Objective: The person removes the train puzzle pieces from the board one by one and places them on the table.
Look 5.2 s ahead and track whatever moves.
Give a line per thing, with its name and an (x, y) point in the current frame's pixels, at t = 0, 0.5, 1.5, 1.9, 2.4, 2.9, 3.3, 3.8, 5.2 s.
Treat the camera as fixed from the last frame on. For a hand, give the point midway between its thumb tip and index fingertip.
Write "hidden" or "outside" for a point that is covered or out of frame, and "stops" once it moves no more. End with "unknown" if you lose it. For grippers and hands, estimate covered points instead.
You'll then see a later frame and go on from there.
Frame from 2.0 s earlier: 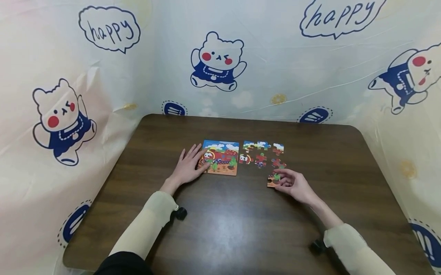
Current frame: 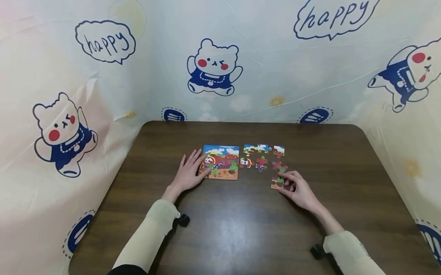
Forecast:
edge puzzle piece with sand and train wheels: (221, 173) (221, 173) (221, 173) (221, 173) (222, 173) (223, 173) (222, 174) (223, 175) (247, 181)
right hand: (273, 182) (274, 176) (225, 162) (215, 165) (212, 168) (212, 174) (214, 175) (215, 175) (241, 181)

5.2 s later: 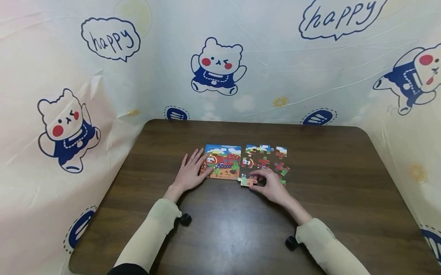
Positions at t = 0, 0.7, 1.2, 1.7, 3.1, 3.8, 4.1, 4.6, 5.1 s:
edge puzzle piece with sand and train wheels: (249, 181) (261, 185) stops
right hand: (243, 181) (255, 186) (258, 185) (257, 182) (209, 165) (206, 168) (208, 169) (211, 165) (215, 166)

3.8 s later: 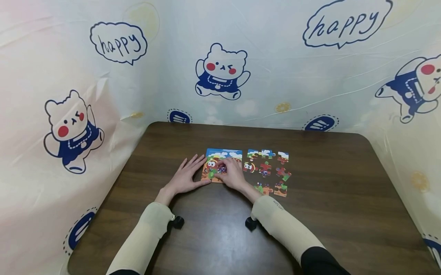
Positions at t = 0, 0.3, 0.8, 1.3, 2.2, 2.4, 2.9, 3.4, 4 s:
corner puzzle piece with green cactus: (210, 175) (210, 175) (212, 175) (212, 175) (214, 176) (214, 176) (222, 176) stops
right hand: (208, 171) (210, 172) (213, 168) (217, 169) (219, 172) stops

